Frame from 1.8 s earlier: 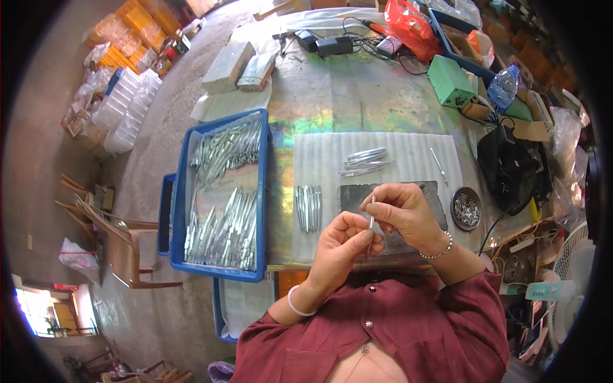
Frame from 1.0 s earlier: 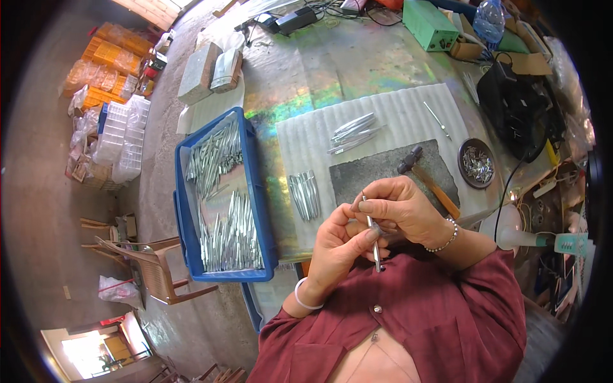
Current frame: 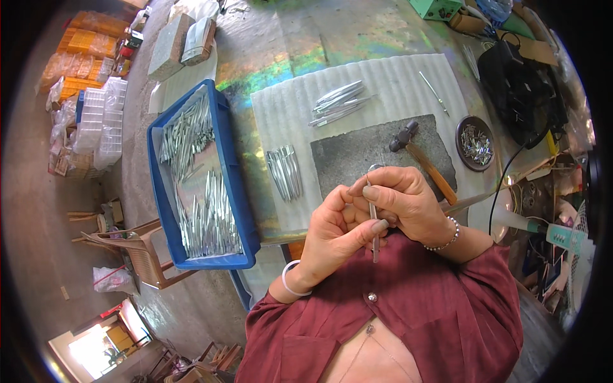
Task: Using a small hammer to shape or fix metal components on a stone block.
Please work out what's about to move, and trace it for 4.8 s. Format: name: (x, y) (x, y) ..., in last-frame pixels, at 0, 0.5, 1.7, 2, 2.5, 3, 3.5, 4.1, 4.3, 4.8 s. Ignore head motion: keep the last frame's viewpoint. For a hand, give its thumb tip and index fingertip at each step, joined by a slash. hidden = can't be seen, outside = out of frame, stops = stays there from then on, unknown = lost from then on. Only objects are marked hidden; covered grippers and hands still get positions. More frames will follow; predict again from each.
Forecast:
slim silver metal compass leg: (374, 220) (374, 223) (378, 226) (375, 225) (364, 218) (352, 212) (274, 196) (307, 126) (338, 93) hidden
small ball-peen hammer with wooden handle: (420, 157) (420, 157) (420, 157) (420, 157) (420, 157) (420, 157) (420, 157) (419, 154) (421, 159) (455, 157)
left hand: (376, 222)/(369, 200) (376, 221)/(374, 203) (386, 229)/(372, 217) (382, 226)/(371, 214) (367, 221)/(366, 209) (347, 211)/(351, 198) (271, 189)/(275, 182) (303, 129)/(297, 121) (327, 97)/(320, 91) (331, 98)/(324, 97)
right hand: (368, 189)/(354, 194) (369, 196)/(359, 194) (379, 195)/(379, 195) (374, 195)/(377, 196) (356, 194)/(363, 192) (354, 186)/(361, 185) (385, 186)/(381, 166) (425, 173)/(424, 145) (429, 177)/(429, 148) (454, 165)/(455, 148)

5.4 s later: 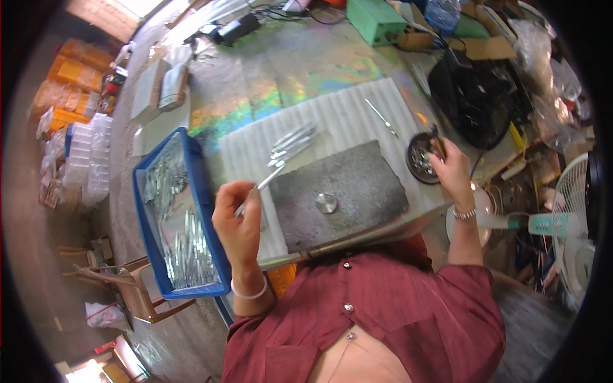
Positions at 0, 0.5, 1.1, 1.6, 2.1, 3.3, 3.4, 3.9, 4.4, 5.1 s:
slim silver metal compass leg: (262, 186) (281, 248) (303, 236) (297, 224) (302, 225) (294, 222) (294, 222) (289, 227) (295, 203) (307, 205)
small ball-peen hammer with wooden handle: (438, 145) (429, 143) (447, 140) (399, 184) (353, 213) (352, 211) (352, 211) (349, 212) (369, 194) (367, 193)
left hand: (254, 190)/(251, 187) (296, 238)/(291, 233) (312, 233)/(306, 229) (312, 236)/(318, 222) (299, 229)/(316, 226) (300, 227)/(311, 223) (300, 227)/(311, 223) (309, 233)/(314, 228) (315, 207)/(316, 205) (320, 206)/(323, 206)
right hand: (434, 155)/(438, 145) (427, 152)/(433, 149) (441, 148)/(446, 148) (386, 207)/(380, 196) (338, 246)/(335, 232) (336, 239)/(336, 230) (335, 238)/(336, 230) (333, 235)/(332, 225) (355, 209)/(355, 198) (353, 210)/(354, 200)

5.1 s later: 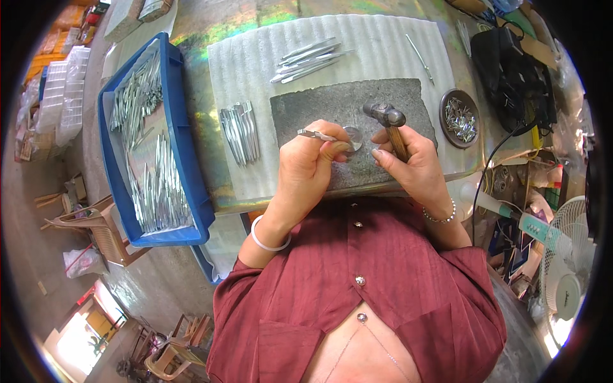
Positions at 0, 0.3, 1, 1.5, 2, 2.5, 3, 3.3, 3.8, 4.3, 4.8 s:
slim silver metal compass leg: (322, 137) (324, 137) (367, 159) (364, 155) (361, 151) (362, 150) (361, 148) (286, 120) (293, 111) (314, 147) (362, 153)
small ball-peen hammer with wooden handle: (395, 137) (394, 138) (401, 182) (362, 174) (424, 190) (558, 294) (428, 196) (435, 132) (396, 118) stops
silver metal compass leg with pointed tip: (420, 57) (420, 57) (420, 57) (420, 57) (420, 57) (420, 57) (420, 57) (420, 57) (420, 57) (433, 58) (384, 154)
left hand: (339, 141)/(344, 142) (337, 142)/(343, 143) (345, 159)/(352, 147) (356, 155)/(352, 149) (335, 151)/(357, 142) (356, 151)/(356, 146) (353, 150)/(350, 147) (334, 140)/(337, 140) (320, 125)/(322, 101) (325, 149)/(332, 126) (361, 165)/(360, 148)
right hand: (378, 154)/(379, 142) (378, 154)/(378, 141) (383, 180)/(381, 158) (382, 176)/(371, 152) (441, 210)/(440, 165) (480, 236)/(468, 210) (468, 236)/(457, 207) (451, 159)/(450, 121) (429, 108)/(429, 85) (435, 52)/(433, 46) (376, 161)/(377, 147)

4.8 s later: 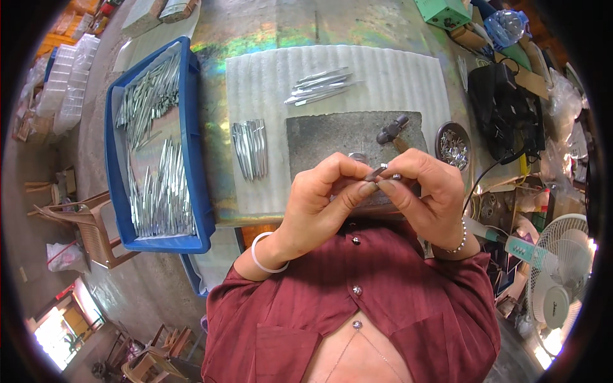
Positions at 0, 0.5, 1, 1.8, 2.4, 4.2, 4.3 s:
slim silver metal compass leg: (372, 176) (375, 190) (368, 200) (377, 220) (380, 225) (331, 161) (331, 161)
silver metal compass leg with pointed tip: (393, 178) (390, 184) (372, 202) (382, 220) (385, 225) (421, 92) (421, 92)
left hand: (369, 187)/(369, 173) (372, 201)/(371, 193) (377, 188)/(373, 186) (389, 196)/(379, 201) (393, 200)/(380, 208) (345, 169)/(349, 165) (345, 169)/(349, 165)
right hand: (385, 184)/(386, 172) (379, 195)/(387, 181) (382, 160)/(387, 171) (389, 165)/(394, 180) (396, 174)/(397, 189) (414, 175)/(416, 147) (414, 176)/(416, 147)

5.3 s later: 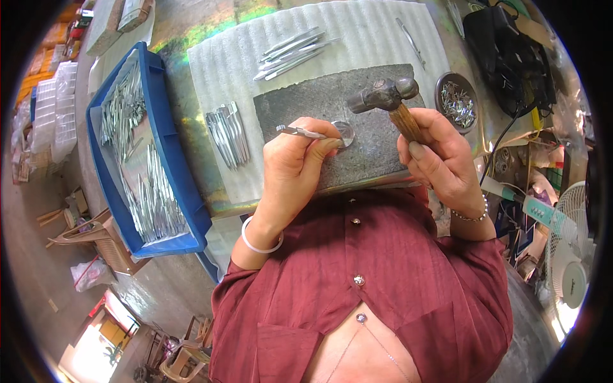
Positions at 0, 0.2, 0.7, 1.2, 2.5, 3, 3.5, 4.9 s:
slim silver metal compass leg: (308, 133) (329, 150) (345, 151) (361, 152) (274, 116) (279, 128) (348, 133) (362, 184)
small ball-peen hammer with wooden handle: (402, 118) (400, 121) (351, 169) (432, 188) (386, 100) stops
silver metal compass leg with pointed tip: (411, 41) (411, 41) (411, 41) (411, 41) (411, 41) (414, 25) (410, 165) (368, 183)
left hand: (332, 139)/(333, 137) (336, 145)/(339, 140) (344, 155)/(346, 143) (344, 151)/(344, 147) (292, 122)/(305, 104) (298, 133)/(315, 133) (346, 150)/(352, 127) (373, 167)/(367, 170)
right hand: (415, 148)/(399, 122) (407, 151)/(396, 114) (351, 176)/(357, 160) (429, 204)/(428, 161) (421, 97)/(417, 71) (417, 29)/(417, 22) (417, 139)/(402, 133) (366, 116)/(379, 133)

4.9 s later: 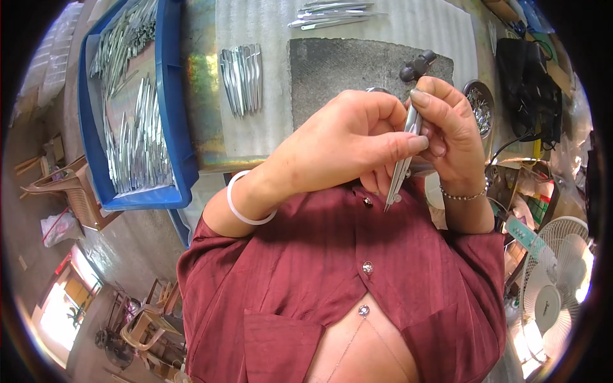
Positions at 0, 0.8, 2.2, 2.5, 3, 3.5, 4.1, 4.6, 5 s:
slim silver metal compass leg: (401, 158) (426, 165) (440, 160) (436, 164) (423, 172) (336, 91) (401, 133) (370, 168) (368, 155)
silver metal compass leg with pointed tip: (406, 159) (429, 167) (439, 163) (434, 167) (423, 174) (465, 57) (452, 39) stops
left hand: (421, 142)/(409, 144) (450, 156)/(424, 162) (470, 138)/(449, 153) (469, 152)/(443, 161) (460, 153)/(435, 168) (326, 75)/(332, 63) (376, 132)/(367, 130) (369, 179)/(359, 174) (368, 159)/(366, 156)
right hand: (420, 91)/(426, 112) (451, 113)/(451, 133) (470, 112)/(467, 129) (468, 120)/(462, 133) (458, 125)/(453, 139) (470, 27)/(472, 32) (418, 147)/(415, 121) (372, 142)/(372, 141) (369, 122)/(367, 124)

